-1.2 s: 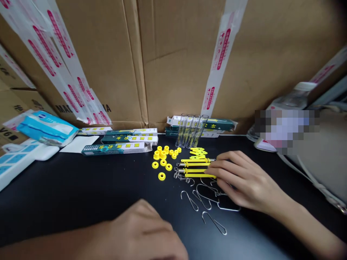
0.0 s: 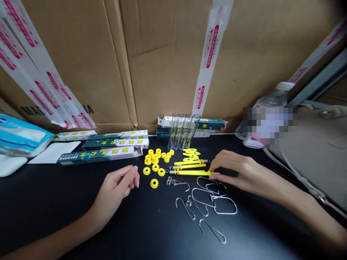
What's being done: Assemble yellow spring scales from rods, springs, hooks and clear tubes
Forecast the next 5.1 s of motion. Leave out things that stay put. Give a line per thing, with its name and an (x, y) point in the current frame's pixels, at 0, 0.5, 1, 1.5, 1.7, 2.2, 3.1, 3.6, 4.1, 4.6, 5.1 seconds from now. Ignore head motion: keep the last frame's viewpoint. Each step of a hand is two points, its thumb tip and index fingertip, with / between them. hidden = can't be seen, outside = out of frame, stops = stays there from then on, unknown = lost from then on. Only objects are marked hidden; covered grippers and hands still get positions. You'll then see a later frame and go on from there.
yellow rod with spring: (197, 173) (175, 208) (133, 164) (127, 164) (130, 166) (137, 192) (137, 184) (136, 179) stops
yellow ring cap: (155, 183) (155, 183) (155, 183) (153, 182) (161, 184) (164, 197) (154, 189) (153, 186) stops
left hand: (140, 168)/(135, 188) (159, 254)/(165, 188) (134, 170)/(139, 183) (133, 166)/(138, 173) (141, 174)/(140, 178) (157, 199)/(152, 197) (157, 189)/(159, 181) (155, 184)/(157, 181) stops
right hand: (212, 175)/(210, 173) (193, 204)/(191, 196) (183, 188)/(176, 179) (153, 187)/(151, 183) (162, 189)/(153, 184) (161, 207)/(159, 186) (184, 181)/(177, 173) (193, 210)/(187, 201) (183, 194)/(173, 190) (182, 191)/(175, 184) (180, 188)/(177, 185)

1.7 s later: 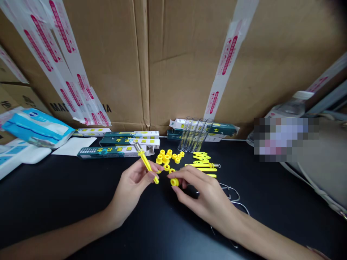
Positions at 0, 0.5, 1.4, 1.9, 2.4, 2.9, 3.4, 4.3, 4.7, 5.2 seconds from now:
yellow rod with spring: (146, 162) (152, 187) (152, 179) (152, 175) stops
yellow ring cap: (175, 183) (178, 195) (169, 186) (167, 183) stops
left hand: (159, 169)/(156, 174) (172, 195)/(168, 192) (174, 185)/(174, 178) (172, 180)/(171, 179) stops
right hand: (176, 186)/(168, 181) (176, 203)/(175, 183) (199, 180)/(193, 172) (205, 210)/(199, 201) (195, 194)/(185, 189) (194, 191)/(187, 184) (192, 188)/(189, 185) (192, 189)/(184, 182) (194, 186)/(194, 189) (184, 196)/(180, 198)

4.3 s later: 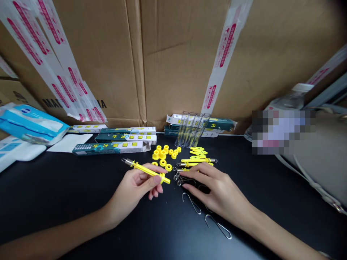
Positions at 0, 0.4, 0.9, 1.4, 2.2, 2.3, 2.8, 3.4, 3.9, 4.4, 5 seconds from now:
yellow rod with spring: (147, 171) (147, 171) (147, 171) (147, 172) (148, 172) (149, 172) (148, 171) (149, 172) (149, 177) stops
yellow ring cap: (162, 178) (162, 177) (162, 178) (163, 178) (162, 178) (162, 177) (161, 177) (161, 177) (163, 184) stops
metal S-shaped hook: (191, 202) (191, 202) (191, 202) (191, 202) (181, 197) (177, 200) (178, 210) (176, 211) (179, 188) stops
left hand: (167, 176)/(166, 175) (166, 175)/(166, 175) (168, 175)/(166, 175) (168, 177)/(166, 175) (169, 182)/(166, 175) (169, 182)/(166, 175) (169, 182)/(166, 174) (168, 180)/(166, 173) (170, 189)/(168, 180) (171, 191)/(168, 182) (168, 181)/(170, 182)
right hand: (187, 183)/(180, 176) (189, 181)/(189, 183) (179, 190)/(174, 192) (184, 190)/(181, 187) (184, 202)/(184, 206) (185, 201)/(184, 203) (186, 207)/(183, 207) (185, 213)/(182, 217) (179, 192)/(182, 197) (178, 193)/(182, 198) (183, 190)/(180, 192)

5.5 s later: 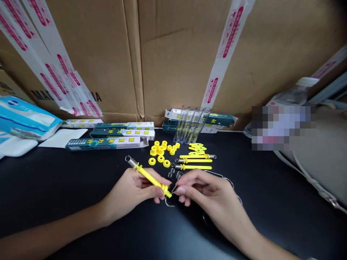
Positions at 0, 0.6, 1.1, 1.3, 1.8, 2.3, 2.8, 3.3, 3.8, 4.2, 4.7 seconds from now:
yellow rod with spring: (150, 178) (146, 188) (147, 177) (148, 175) (152, 182) (151, 185) (163, 184) (157, 190) (155, 190) (153, 188) (160, 194)
yellow ring cap: (164, 190) (167, 195) (161, 191) (162, 186) (167, 197) (168, 196) (176, 183) (159, 189) (156, 189) (155, 187) (159, 196)
metal S-shaped hook: (171, 196) (173, 193) (167, 192) (169, 189) (174, 207) (181, 205) (191, 180) (175, 187) (172, 186) (172, 188) (172, 199)
left hand: (169, 192)/(169, 187) (171, 201)/(160, 195) (167, 182)/(161, 189) (168, 181)/(160, 185) (170, 198)/(159, 189) (167, 195)/(157, 180) (157, 174)/(163, 176) (164, 195)/(170, 185) (163, 191)/(168, 181) (161, 187)/(167, 176) (168, 206)/(163, 201)
right hand: (174, 189)/(176, 189) (163, 206)/(163, 183) (168, 199)/(166, 195) (176, 194)/(172, 183) (173, 199)/(164, 189) (176, 202)/(163, 189) (181, 186)/(170, 181) (169, 195)/(166, 186) (170, 196)/(174, 191) (177, 199)/(175, 202) (174, 193)/(171, 182)

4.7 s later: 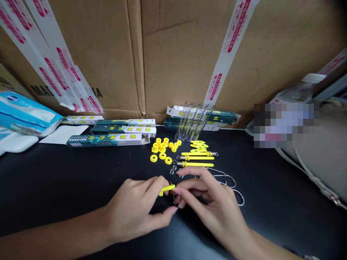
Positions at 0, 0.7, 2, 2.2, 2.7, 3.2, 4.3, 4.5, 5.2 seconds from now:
yellow rod with spring: (162, 190) (159, 197) (155, 203) (157, 201) (159, 203) (159, 198) (163, 198) (163, 200) (162, 207)
yellow ring cap: (161, 192) (158, 198) (151, 205) (153, 205) (156, 204) (157, 199) hidden hidden (157, 211)
metal S-shaped hook: (174, 195) (171, 203) (166, 208) (164, 206) (169, 212) (165, 205) (162, 197) (161, 200) (165, 214)
left hand: (170, 203)/(165, 197) (170, 217)/(162, 207) (157, 219)/(151, 218) (154, 217)/(149, 217) (173, 219)/(161, 218) (161, 206)/(161, 212) (157, 195)/(157, 217) (157, 197)/(154, 219) (165, 246)/(165, 226)
right hand: (176, 189)/(173, 178) (173, 188)/(176, 200) (167, 195)/(173, 210) (167, 192)/(173, 214) (170, 190)/(172, 208) (168, 190)/(175, 210) (169, 195)/(172, 216) (168, 195)/(171, 216) (172, 196)/(172, 212)

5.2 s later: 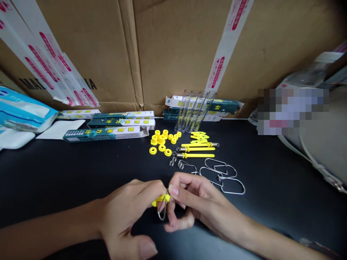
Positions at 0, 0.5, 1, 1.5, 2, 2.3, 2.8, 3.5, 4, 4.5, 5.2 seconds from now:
yellow rod with spring: (160, 199) (162, 203) (160, 191) (164, 203) (155, 193) (151, 180) (151, 172) (150, 185) (165, 152) (153, 156) (151, 160)
yellow ring cap: (155, 202) hidden hidden hidden (151, 194) (151, 180) hidden hidden (178, 164) (160, 165) (152, 181)
metal S-shaped hook: (164, 205) (167, 192) (169, 185) (172, 197) (177, 185) (178, 172) (175, 181) (184, 185) (193, 189) (168, 189) (146, 189)
left hand: (162, 237)/(164, 217) (161, 207)/(150, 216) (166, 201)/(163, 202) (171, 210)/(163, 205) (172, 203)/(161, 198) (164, 179)/(160, 182) (161, 174)/(166, 177) (170, 190)/(171, 180) (164, 212)/(169, 210) (157, 158)/(162, 163) (155, 157)/(161, 163)
right hand: (170, 187)/(171, 203) (171, 181)/(175, 197) (179, 174)/(183, 191) (176, 183)/(185, 202) (185, 177)/(182, 183) (188, 171)/(188, 180) (174, 188)/(178, 196) (168, 191)/(167, 198) (184, 166)/(179, 171) (167, 188)/(167, 184) (175, 185)/(170, 185)

